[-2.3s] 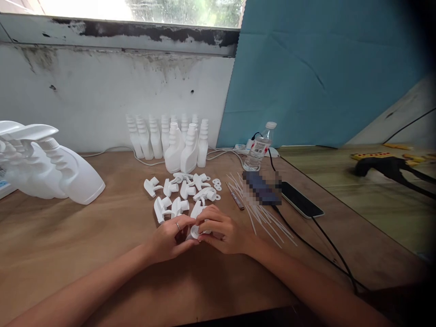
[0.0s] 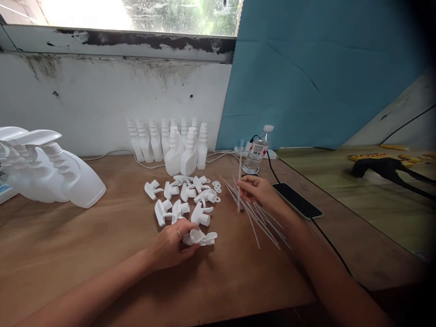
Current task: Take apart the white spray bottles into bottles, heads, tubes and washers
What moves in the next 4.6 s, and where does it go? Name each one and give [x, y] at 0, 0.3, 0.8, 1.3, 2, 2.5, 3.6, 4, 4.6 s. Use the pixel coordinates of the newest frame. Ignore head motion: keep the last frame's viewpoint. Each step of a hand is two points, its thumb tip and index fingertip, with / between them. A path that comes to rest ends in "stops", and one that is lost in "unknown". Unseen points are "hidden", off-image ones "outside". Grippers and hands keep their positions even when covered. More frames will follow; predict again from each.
white trigger spray head: [200, 238] [199, 237] [199, 237] [197, 238] [196, 223] [224, 190] [262, 168] [265, 168] [275, 164]
thin translucent dip tube: [240, 175] [226, 197] [221, 205] [218, 208] [141, 192] [174, 167] [210, 157] [213, 159] [230, 161]
white plastic bottle: [173, 154] [173, 154] [173, 154] [173, 154] [173, 154] [173, 154] [150, 171] [149, 172] [174, 194]
left hand: [195, 245]/[199, 230] [196, 245]/[200, 232] [196, 246]/[201, 231] [197, 246]/[202, 231] [191, 231]/[191, 221] [181, 171]/[177, 157] [139, 185]/[134, 171] [137, 186]/[133, 171] [157, 211]/[156, 193]
right hand: [236, 182]/[238, 188] [220, 203]/[216, 206] [214, 212]/[211, 214] [196, 228]/[200, 233] [200, 230]/[196, 214] [225, 194]/[228, 187] [268, 168]/[270, 167] [269, 168]/[271, 166] [283, 165]/[280, 162]

